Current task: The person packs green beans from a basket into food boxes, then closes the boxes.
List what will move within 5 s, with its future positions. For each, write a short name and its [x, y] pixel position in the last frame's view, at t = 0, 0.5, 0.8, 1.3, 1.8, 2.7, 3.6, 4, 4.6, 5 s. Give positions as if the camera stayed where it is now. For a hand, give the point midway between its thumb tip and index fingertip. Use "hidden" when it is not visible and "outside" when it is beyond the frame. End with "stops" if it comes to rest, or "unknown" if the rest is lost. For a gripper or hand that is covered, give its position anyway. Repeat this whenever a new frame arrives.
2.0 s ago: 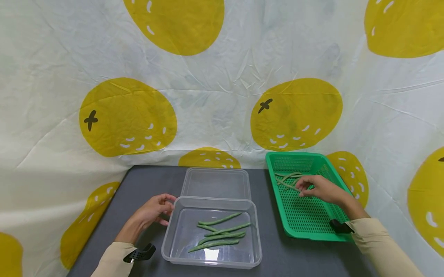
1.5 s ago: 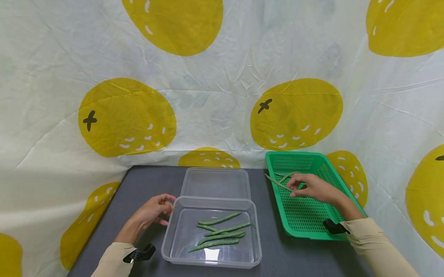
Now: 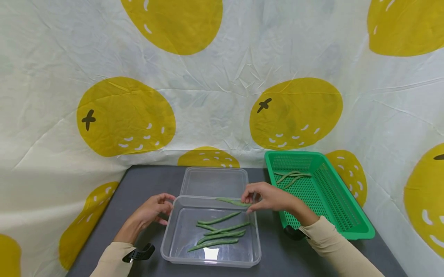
green bean: [234, 202] [225, 222] stops
right hand: [250, 210] [239, 214] [248, 211] [265, 198] [280, 183] [296, 177] [302, 181] [305, 181] [307, 181] [304, 178]

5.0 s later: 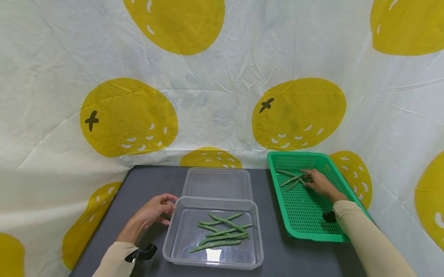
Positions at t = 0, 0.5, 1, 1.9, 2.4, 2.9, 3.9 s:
green bean: [292, 179] [293, 185] [294, 187] [293, 183] [293, 178] [287, 177] [261, 184]
right hand: [308, 179] [309, 186] [310, 189] [311, 189] [312, 187] [303, 186] [278, 193]

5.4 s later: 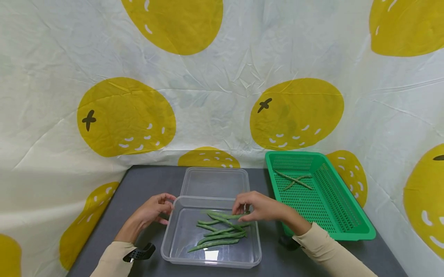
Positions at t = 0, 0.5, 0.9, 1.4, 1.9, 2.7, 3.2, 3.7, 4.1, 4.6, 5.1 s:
green bean: [223, 215] [223, 249] stops
right hand: [241, 221] [240, 227] [248, 223] [258, 214] [267, 207] [284, 188] [296, 179] [300, 180] [303, 182] [303, 183] [304, 185]

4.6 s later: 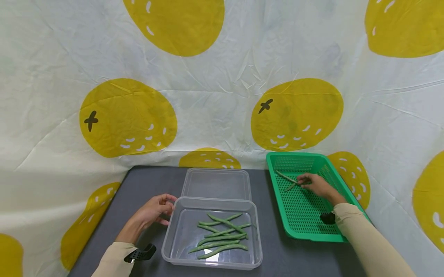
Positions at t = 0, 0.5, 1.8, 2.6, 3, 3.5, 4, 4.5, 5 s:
green bean: [293, 181] [292, 181] [290, 181] [291, 176] [288, 175] [272, 177] [258, 189] [243, 198] [228, 209]
right hand: [304, 184] [305, 186] [303, 188] [306, 185] [301, 184] [291, 188] [274, 197] [262, 204] [249, 213]

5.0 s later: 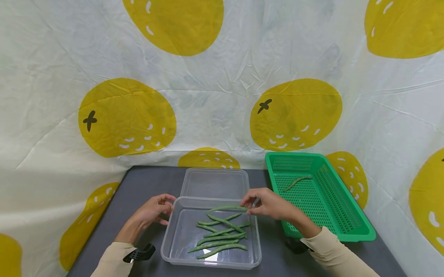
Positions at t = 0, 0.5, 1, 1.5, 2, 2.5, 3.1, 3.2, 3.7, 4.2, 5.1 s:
green bean: [228, 207] [223, 229] stops
green bean: [297, 181] [297, 181] [297, 181] [297, 181] [297, 181] [297, 181] [297, 181] [297, 181] [297, 181] [298, 188] [295, 194]
right hand: [248, 211] [240, 219] [253, 208] [270, 193] [284, 183] [293, 182] [298, 181] [299, 181] [301, 182] [302, 186] [306, 193]

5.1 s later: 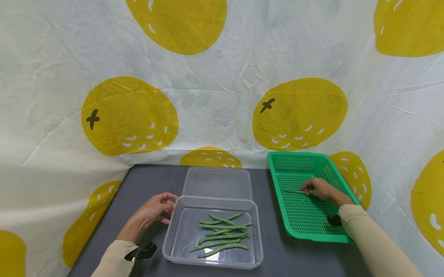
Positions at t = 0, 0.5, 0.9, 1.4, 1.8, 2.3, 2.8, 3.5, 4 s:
green bean: [296, 192] [295, 189] [294, 185] [291, 182] [291, 182] [288, 182] [279, 182] [265, 187] [256, 194]
right hand: [308, 193] [308, 191] [307, 189] [306, 188] [304, 188] [299, 189] [293, 191] [280, 196] [268, 202]

